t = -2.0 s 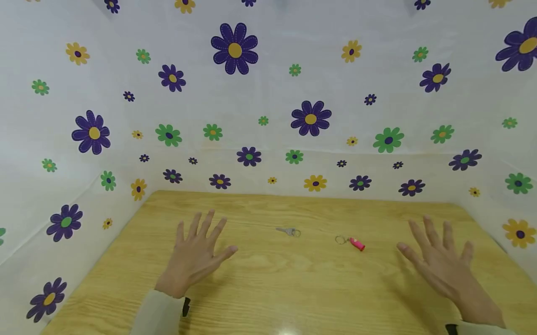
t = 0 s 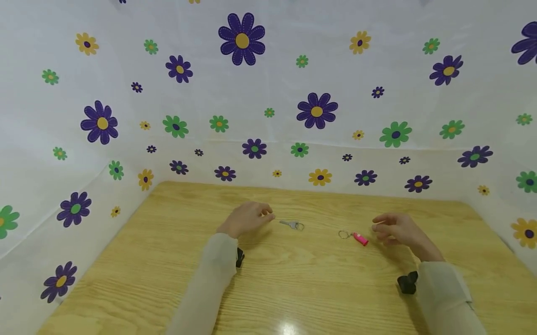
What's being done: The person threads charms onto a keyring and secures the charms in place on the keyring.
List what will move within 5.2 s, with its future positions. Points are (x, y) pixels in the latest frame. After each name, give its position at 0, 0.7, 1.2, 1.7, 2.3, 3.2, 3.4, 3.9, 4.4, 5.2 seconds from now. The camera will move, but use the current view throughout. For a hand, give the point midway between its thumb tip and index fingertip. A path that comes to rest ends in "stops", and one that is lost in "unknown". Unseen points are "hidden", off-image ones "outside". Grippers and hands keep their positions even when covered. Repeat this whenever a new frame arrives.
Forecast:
left hand: (275, 214) (281, 210) (290, 216) (293, 222) (299, 223) (300, 225) (300, 226) (299, 224) (297, 221) (301, 217)
right hand: (371, 222) (359, 223) (354, 230) (350, 233) (349, 234) (350, 234) (350, 234) (353, 235) (354, 231) (350, 226)

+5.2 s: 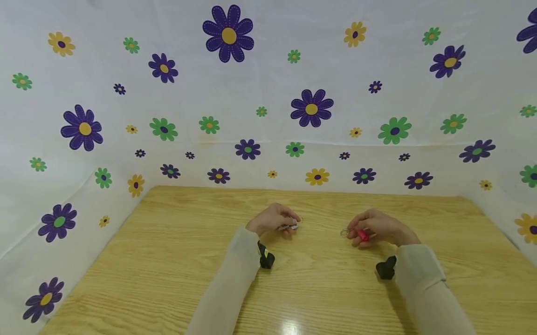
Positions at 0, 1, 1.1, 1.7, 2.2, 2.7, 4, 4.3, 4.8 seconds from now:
silver key with small ring: (292, 225) (296, 229) (297, 230) (299, 231) (299, 231) (300, 234) (305, 235) (306, 236) (309, 237)
pink charm with keyring: (362, 235) (363, 238) (363, 238) (362, 239) (361, 241) (356, 241) (346, 243) (344, 244) (340, 244)
left hand: (298, 220) (301, 224) (302, 225) (303, 227) (304, 230) (302, 231) (308, 231) (310, 231) (313, 233)
right hand: (349, 228) (347, 230) (348, 231) (348, 232) (347, 233) (343, 233) (333, 234) (331, 234) (328, 234)

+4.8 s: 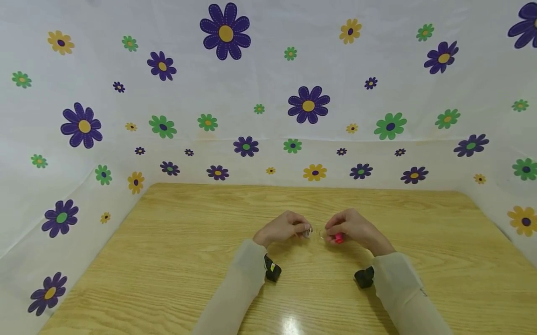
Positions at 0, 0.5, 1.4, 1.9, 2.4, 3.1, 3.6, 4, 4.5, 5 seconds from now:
right hand: (325, 229) (323, 228) (321, 229) (321, 226) (322, 223) (321, 220) (321, 222) (321, 222) (321, 218) (321, 224)

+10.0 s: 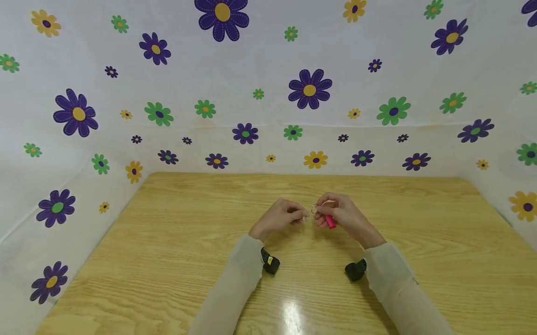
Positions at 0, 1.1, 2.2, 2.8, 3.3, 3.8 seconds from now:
silver key with small ring: (303, 218) (298, 214) (293, 208) (296, 204) stops
pink charm with keyring: (329, 221) (333, 219) (330, 207) (333, 202) (328, 199) (327, 199)
left hand: (307, 213) (301, 208) (290, 203) (287, 199) (282, 195) (281, 196)
right hand: (316, 207) (321, 209) (331, 204) (336, 198) (332, 194) (333, 194)

